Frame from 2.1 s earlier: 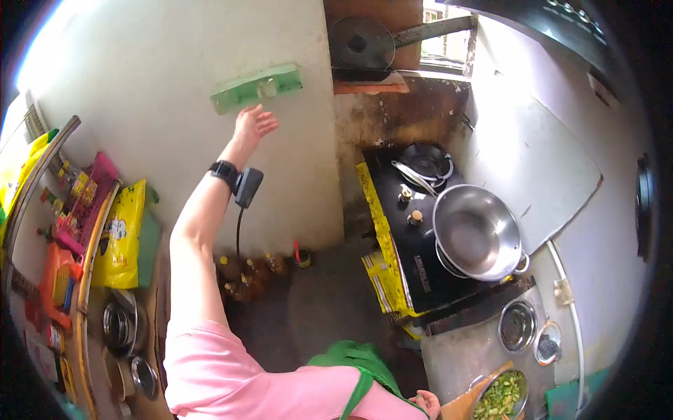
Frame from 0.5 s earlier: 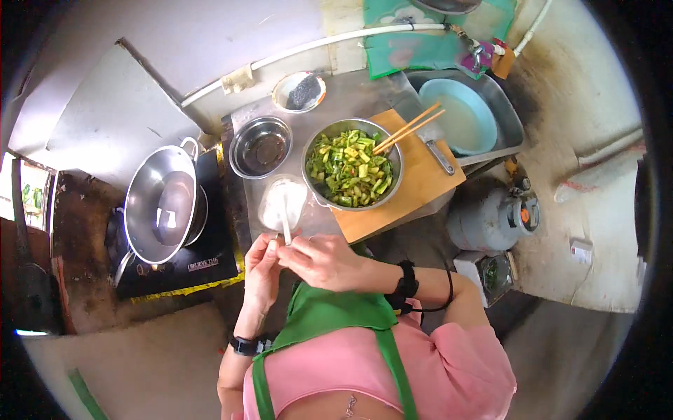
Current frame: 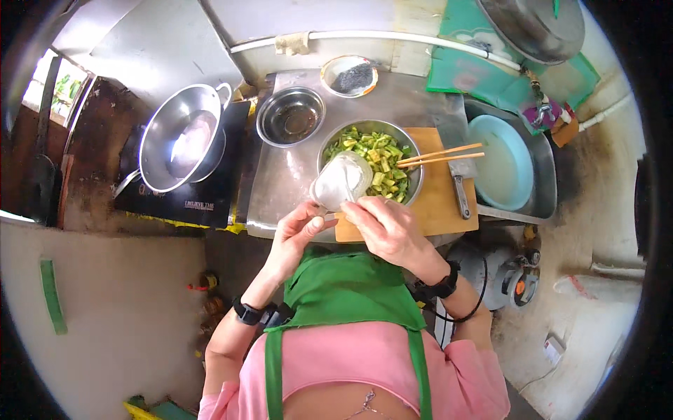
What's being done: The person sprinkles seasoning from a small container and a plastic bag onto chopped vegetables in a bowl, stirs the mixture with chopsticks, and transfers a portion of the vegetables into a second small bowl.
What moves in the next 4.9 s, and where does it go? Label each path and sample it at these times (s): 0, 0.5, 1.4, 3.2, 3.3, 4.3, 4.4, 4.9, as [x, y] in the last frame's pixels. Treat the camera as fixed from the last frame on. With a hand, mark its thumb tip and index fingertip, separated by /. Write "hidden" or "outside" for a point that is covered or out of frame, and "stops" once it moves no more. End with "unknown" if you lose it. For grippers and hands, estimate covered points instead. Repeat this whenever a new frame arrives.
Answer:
small clear seasoning container: [342, 181] [324, 189] [311, 183] [302, 175] [288, 177] [287, 184] [288, 184] [299, 184]
white plastic spoon: [348, 189] [350, 195] [323, 187] [404, 157] [420, 155] [416, 141] [415, 153] [425, 155]
left hand: [318, 219]/[325, 217] [300, 225]/[303, 226] [288, 216]/[292, 219] [282, 200]/[291, 202] [269, 202]/[277, 205] [268, 210]/[276, 211] [269, 210]/[277, 211] [278, 208]/[283, 212]
right hand: [358, 223]/[349, 207] [369, 197]/[365, 189] [345, 184]/[337, 182] [450, 172]/[442, 164] [461, 172]/[454, 164] [450, 150]/[445, 146] [447, 156]/[442, 153] [453, 162]/[448, 159]

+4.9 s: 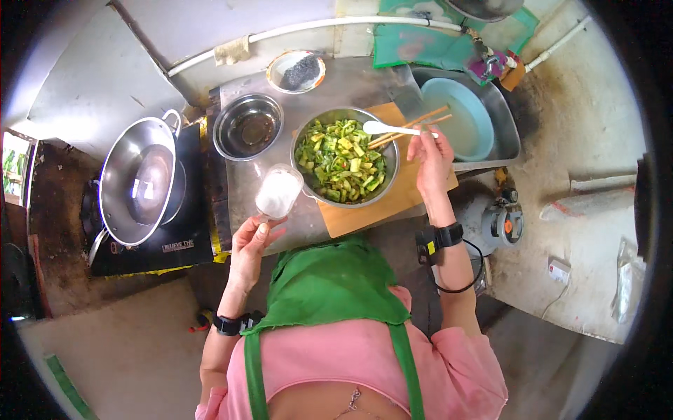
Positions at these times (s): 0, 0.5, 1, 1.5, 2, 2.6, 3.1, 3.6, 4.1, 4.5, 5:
small clear seasoning container: [279, 192] [288, 189] [293, 186] [300, 183] [300, 185] [311, 177] [320, 180] [322, 181] [315, 178] [300, 184] [310, 187]
white plastic spoon: [395, 130] [395, 125] [400, 154] [392, 143] [367, 116] [373, 132] [347, 167] [337, 176] [357, 160] [391, 143] [376, 148]
right hand: [425, 130]/[419, 128] [423, 122]/[416, 121] [430, 150]/[422, 148] [420, 139]/[411, 137] [393, 128]/[384, 118] [400, 143]/[394, 134] [359, 165]/[351, 158] [351, 169]/[343, 163] [381, 147]/[371, 144] [417, 142]/[409, 137] [408, 147]/[398, 142]

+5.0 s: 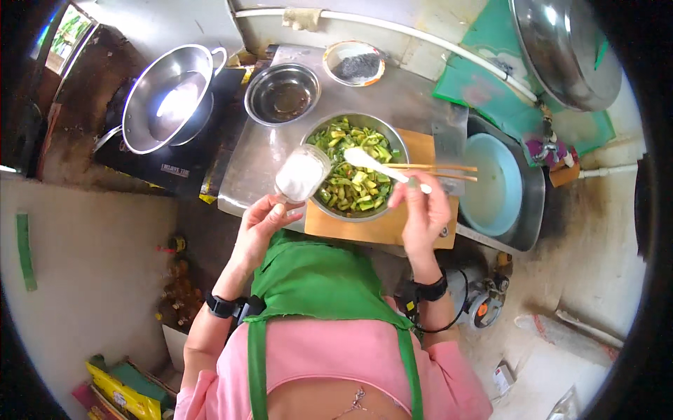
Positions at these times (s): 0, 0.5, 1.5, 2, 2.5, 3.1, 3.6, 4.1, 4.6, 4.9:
small clear seasoning container: [301, 174] [185, 187] [15, 253] [20, 227] [23, 235] stops
white plastic spoon: [381, 169] [199, 210] [30, 242] hidden hidden hidden hidden hidden hidden hidden
pair of wooden chopsticks: [431, 170] [431, 170] [431, 170] [431, 170] [431, 170] [416, 190] [387, 218] [373, 248] [370, 206] [402, 219]
left hand: [280, 203]/[288, 207] [187, 215]/[201, 211] [23, 245]/[27, 239] [33, 233]/[33, 229] [174, 219]/[180, 223] [314, 171]/[315, 171] [314, 178]/[317, 165] [313, 174]/[319, 160] [311, 168]/[318, 158] [316, 169]/[321, 159]
right hand: [412, 184]/[406, 174] [261, 201]/[238, 186] [247, 194]/[238, 185] [299, 223]/[298, 219] [443, 187]/[437, 188] [402, 180]/[399, 177] [369, 194]/[369, 192] [354, 232]/[354, 227] [350, 188]/[350, 187] [382, 198]/[382, 197]

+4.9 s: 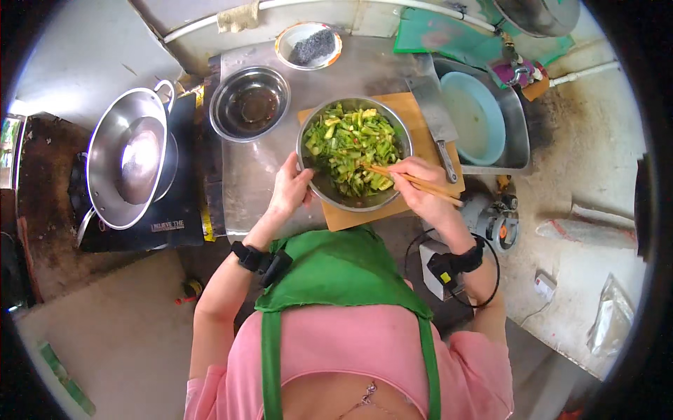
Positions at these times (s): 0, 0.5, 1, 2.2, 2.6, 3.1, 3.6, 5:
pair of wooden chopsticks: [414, 184] [383, 192] [385, 202] [378, 196] [401, 176] [403, 193] [406, 187] [405, 195]
left hand: [311, 169]/[311, 157] [312, 173]/[314, 159] [312, 172]/[314, 157] [318, 179]/[319, 165] [309, 167]/[307, 150] [322, 186]/[320, 170] [313, 171]/[317, 159] [318, 175]/[320, 161]
right hand: [396, 175]/[395, 173] [370, 183]/[369, 179] [372, 192]/[370, 186] [368, 191]/[365, 186] [383, 167]/[382, 166] [390, 184]/[386, 180] [391, 179]/[388, 175] [389, 190]/[387, 187]

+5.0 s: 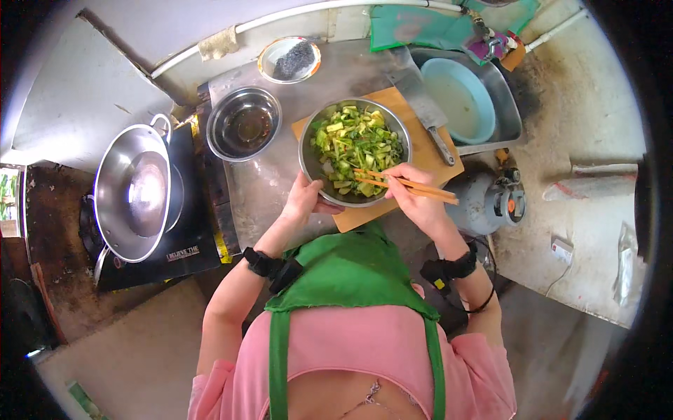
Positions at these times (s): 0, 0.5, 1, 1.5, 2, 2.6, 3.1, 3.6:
pair of wooden chopsticks: [406, 186] [407, 177] [400, 179] [403, 180] [411, 173] [389, 200] [367, 153] [381, 203]
left hand: [319, 180]/[318, 167] [318, 179]/[313, 163] [315, 174]/[314, 168] [317, 172]/[319, 163] [317, 171]/[320, 169] [322, 173]/[326, 172] [319, 176]/[316, 161] [312, 165]/[311, 158]
right hand: [387, 182]/[385, 179] [385, 170]/[383, 168] [382, 168]/[381, 167] [387, 172]/[387, 172] [394, 166]/[393, 165] [368, 194]/[369, 192] [354, 146]/[356, 148] [361, 194]/[361, 191]

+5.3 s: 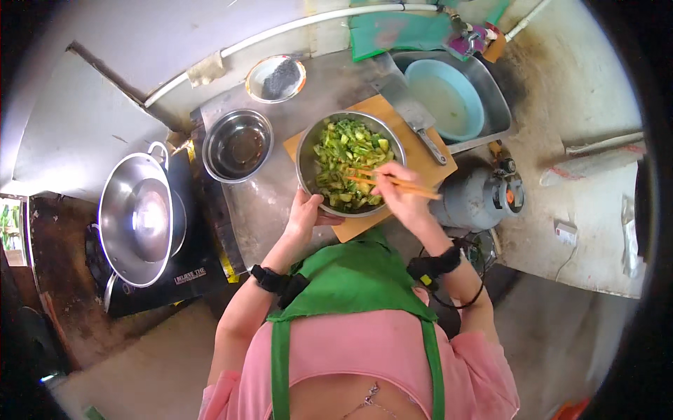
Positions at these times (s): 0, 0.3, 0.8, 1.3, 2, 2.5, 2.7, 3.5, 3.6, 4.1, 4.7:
pair of wooden chopsticks: [393, 184] [352, 186] [396, 195] [412, 173] [395, 184] [394, 177] [432, 172] [399, 200] [398, 192] hidden hidden
left hand: [319, 194]/[319, 184] [320, 196]/[322, 186] [318, 195]/[315, 179] [316, 194]/[314, 179] [317, 194]/[317, 180] [319, 196]/[318, 181] [317, 195]/[317, 183] [313, 189]/[320, 179] [311, 190]/[317, 178] [320, 206]/[320, 205] [442, 322]/[437, 323]
right hand: [372, 176]/[373, 177] [349, 183]/[348, 182] [380, 192]/[380, 189] [395, 165]/[391, 165] [377, 179]/[379, 180] [376, 171]/[379, 172] [414, 165]/[411, 163] [382, 193]/[383, 192] [382, 186]/[383, 180] [452, 293]/[467, 284] outside

